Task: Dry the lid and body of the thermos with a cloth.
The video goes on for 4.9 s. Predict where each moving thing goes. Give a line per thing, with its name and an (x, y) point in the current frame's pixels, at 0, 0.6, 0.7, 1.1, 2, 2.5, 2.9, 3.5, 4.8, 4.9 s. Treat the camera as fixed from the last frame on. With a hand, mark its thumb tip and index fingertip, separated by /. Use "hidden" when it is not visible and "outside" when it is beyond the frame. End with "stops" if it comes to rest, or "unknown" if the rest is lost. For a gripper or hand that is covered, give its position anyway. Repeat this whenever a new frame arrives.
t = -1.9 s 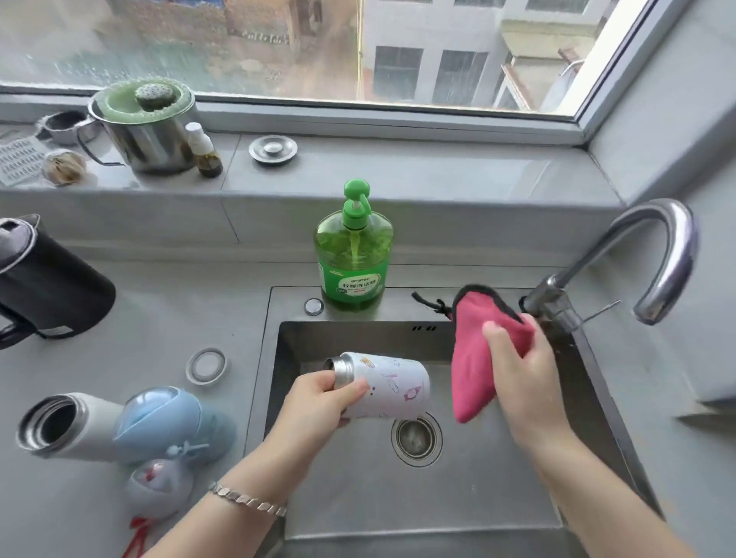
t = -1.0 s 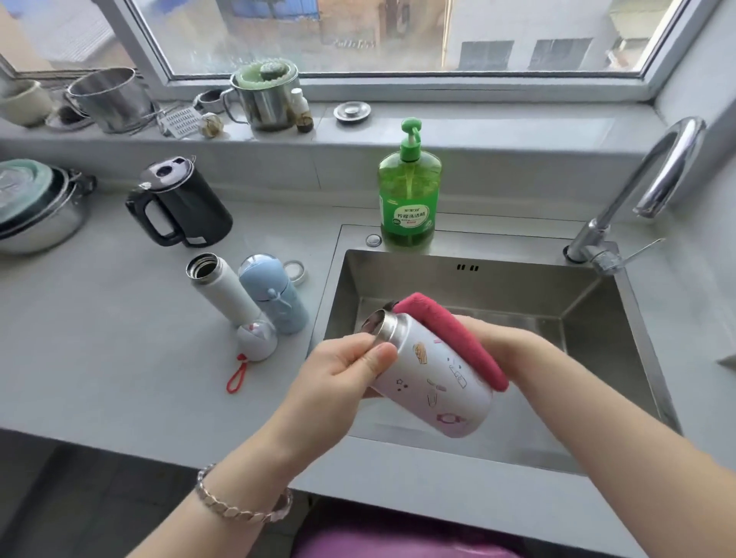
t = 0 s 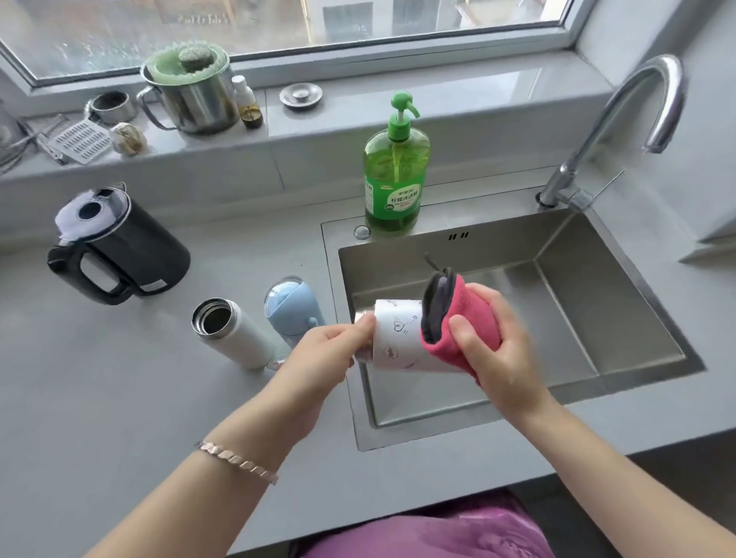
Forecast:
white cartoon-patterned thermos: (403, 336) (416, 366) (408, 359) (403, 327) (441, 292) (319, 411) (180, 405) (190, 398) stops
pink cloth with black trim: (460, 322) (428, 336) (429, 340) (443, 317) (478, 316) (451, 353) (386, 362) (397, 355) (408, 340) (403, 339)
white domed lid with red strap: (274, 368) (274, 368) (274, 368) (274, 368) (274, 368) (274, 368) (274, 368) (290, 377) (391, 362) (389, 365)
left hand: (372, 314)/(386, 356) (401, 290)/(383, 342) (397, 287)/(376, 336) (406, 282)/(396, 323) (432, 273)/(428, 310) (304, 395)/(298, 425) (173, 405)/(173, 433) (304, 393)/(275, 364) (412, 394)/(378, 324) (416, 395)/(375, 338)
right hand: (453, 321)/(446, 292) (412, 297)/(390, 302) (416, 304)/(395, 303) (443, 327)/(422, 278) (477, 272)/(448, 292) (439, 329)/(438, 354) (376, 356)/(384, 374) (387, 347)/(393, 366) (371, 309)/(365, 323) (379, 317)/(367, 323)

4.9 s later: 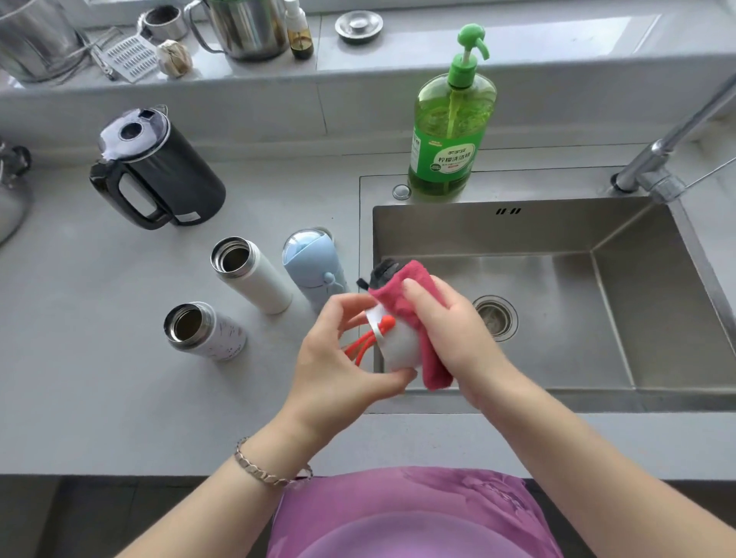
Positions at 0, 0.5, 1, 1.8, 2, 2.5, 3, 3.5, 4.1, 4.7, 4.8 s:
pink cloth with black trim: (416, 313) (421, 322) (437, 335) (436, 336) (447, 341) (389, 343) (353, 346) (364, 330) (415, 316) (419, 308) (422, 316)
white domed lid with red strap: (394, 338) (403, 337) (407, 350) (407, 338) (421, 361) (336, 320) (181, 387) stops
light blue domed lid: (309, 255) (309, 255) (309, 255) (309, 255) (309, 255) (309, 255) (309, 255) (309, 255) (316, 236) (391, 336) (398, 342)
left hand: (418, 375)/(385, 307) (422, 357)/(399, 288) (415, 381)/(401, 319) (425, 371)/(404, 300) (425, 410)/(415, 329) (366, 351)/(318, 321) (200, 399)/(167, 367) (242, 354)/(191, 314) (338, 259)/(312, 199) (417, 355)/(413, 296) (413, 362)/(410, 300)
right hand: (395, 284)/(380, 288) (397, 279)/(390, 290) (423, 301)/(412, 311) (423, 289)/(417, 304) (413, 299)/(403, 314) (372, 334)/(362, 321) (359, 355)/(338, 337) (363, 340)/(350, 321) (414, 321)/(404, 299) (395, 301)/(394, 276) (396, 282)/(393, 294)

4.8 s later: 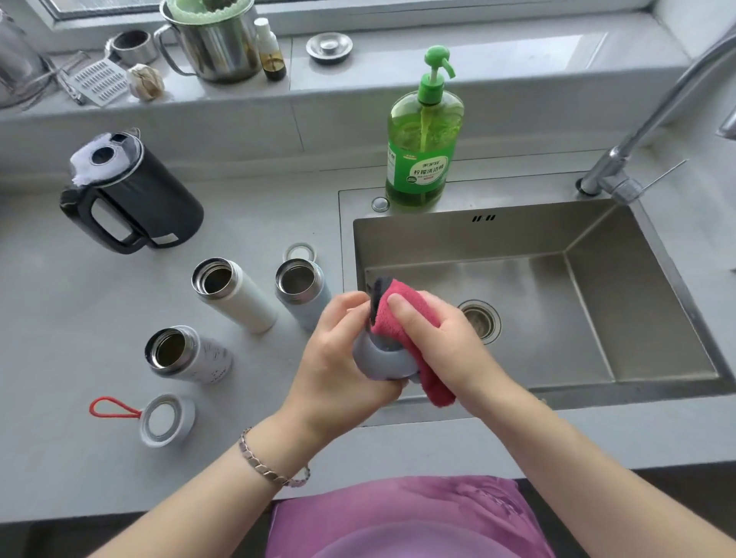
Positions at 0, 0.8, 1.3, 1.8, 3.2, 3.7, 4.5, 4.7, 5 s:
white cartoon-patterned thermos: (189, 354) (189, 354) (189, 354) (189, 354) (186, 351) (176, 347) (168, 347) stops
pink cloth with black trim: (407, 327) (432, 344) (464, 338) (393, 353) (343, 373) (379, 370) (383, 353) stops
light blue domed lid: (385, 353) (393, 336) (346, 312) (210, 378) (114, 353) stops
left hand: (401, 373)/(395, 312) (410, 370)/(353, 267) (359, 333)/(326, 293) (260, 386)/(204, 338) (167, 390)/(167, 382) (161, 390)/(157, 376) (151, 382)/(149, 373) (166, 352)/(158, 330) (233, 323)/(224, 299)
right hand: (380, 295)/(377, 306) (403, 290)/(386, 306) (478, 293)/(441, 306) (391, 312)/(373, 336) (340, 338)/(323, 356) (371, 337)/(361, 362) (372, 324)/(364, 350) stops

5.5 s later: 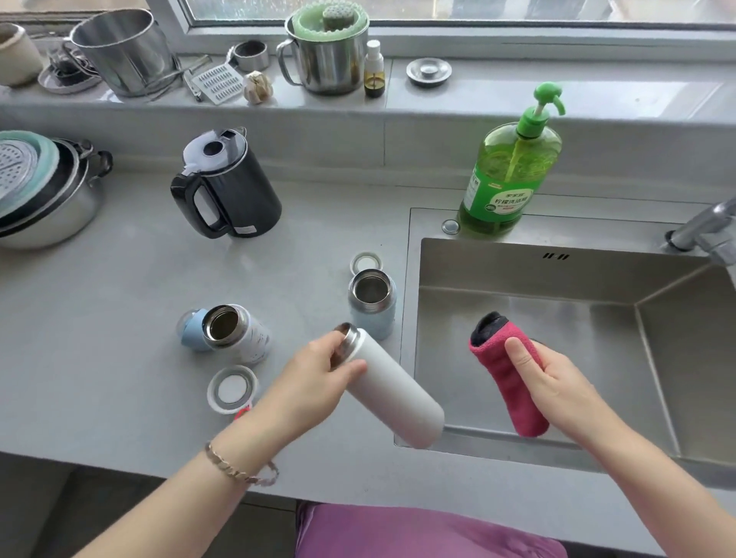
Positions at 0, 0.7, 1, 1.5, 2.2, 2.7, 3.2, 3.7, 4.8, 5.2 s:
pink cloth with black trim: (506, 370) (531, 328) (464, 364) (519, 382) (489, 369) (572, 399) (516, 349) (550, 384) (476, 374) (503, 388)
tall plain white thermos: (389, 387) (490, 361) (493, 406) (494, 405) (451, 353) (494, 383) (500, 334) (485, 381) (303, 303) (294, 301)
left hand: (364, 358)/(350, 360) (439, 330)/(451, 336) (429, 324)/(435, 357) (444, 302)/(424, 341) (440, 307)/(461, 340) (455, 345)/(450, 338) (499, 353)/(476, 352) (464, 377)/(448, 372) (296, 315)/(296, 282) (386, 302)/(374, 288)
right hand: (504, 335)/(488, 353) (530, 320)/(523, 319) (439, 355)/(439, 343) (499, 400)/(452, 364) (461, 406)/(460, 326) (546, 398)/(494, 387) (534, 312)/(488, 332) (495, 344)/(495, 370) (454, 336)/(454, 369) (482, 349)/(476, 378)

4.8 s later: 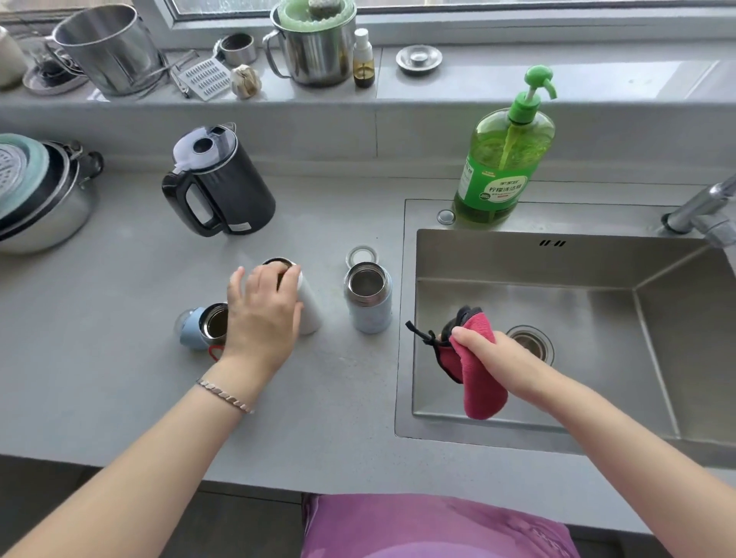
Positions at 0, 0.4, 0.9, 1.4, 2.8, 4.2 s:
pink cloth with black trim: (471, 362) (499, 375) (572, 371) (610, 345) (578, 392) (492, 361)
light blue thermos: (368, 297) (377, 294) (474, 315) (488, 289) (499, 361) (458, 319)
left hand: (292, 311)/(290, 277) (381, 294)/(369, 280) (414, 284)/(429, 289) (427, 289)/(441, 287) (447, 328)/(440, 331) (448, 342)/(443, 343)
right hand: (449, 325)/(450, 359) (478, 338)/(472, 367) (564, 332)/(550, 350) (603, 302)/(583, 326) (535, 385)/(484, 369) (487, 315)/(481, 341)

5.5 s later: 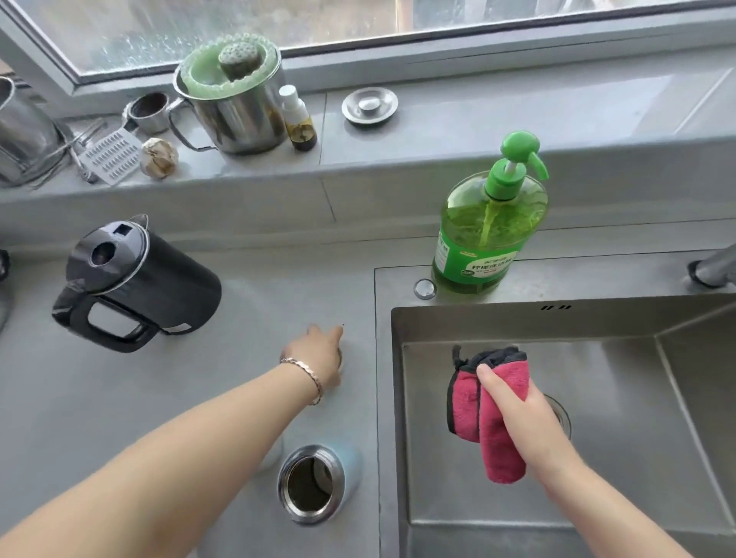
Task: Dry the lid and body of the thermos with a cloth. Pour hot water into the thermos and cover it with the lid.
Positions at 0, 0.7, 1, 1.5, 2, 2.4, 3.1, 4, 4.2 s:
pink cloth with black trim: (489, 408) (497, 449) (491, 449) (523, 433) (562, 386) (623, 164) (568, 104) stops
small round white lid: (338, 359) (529, 509) outside (511, 547) (321, 372) (317, 380) (317, 380) hidden hidden
left hand: (332, 374)/(334, 332) (520, 512)/(512, 399) outside/(530, 459) (514, 527)/(489, 416) (318, 391)/(319, 348) (391, 300)/(378, 283) (307, 294)/(298, 281) (31, 445)/(51, 428) (44, 436)/(64, 421)
right hand: (476, 364)/(471, 377) (516, 376)/(463, 378) (500, 491)/(465, 434) (507, 402)/(484, 423) (549, 379)/(554, 368) (631, 154)/(627, 148) (526, 144)/(499, 151) (53, 287)/(99, 308) (98, 304)/(99, 332)

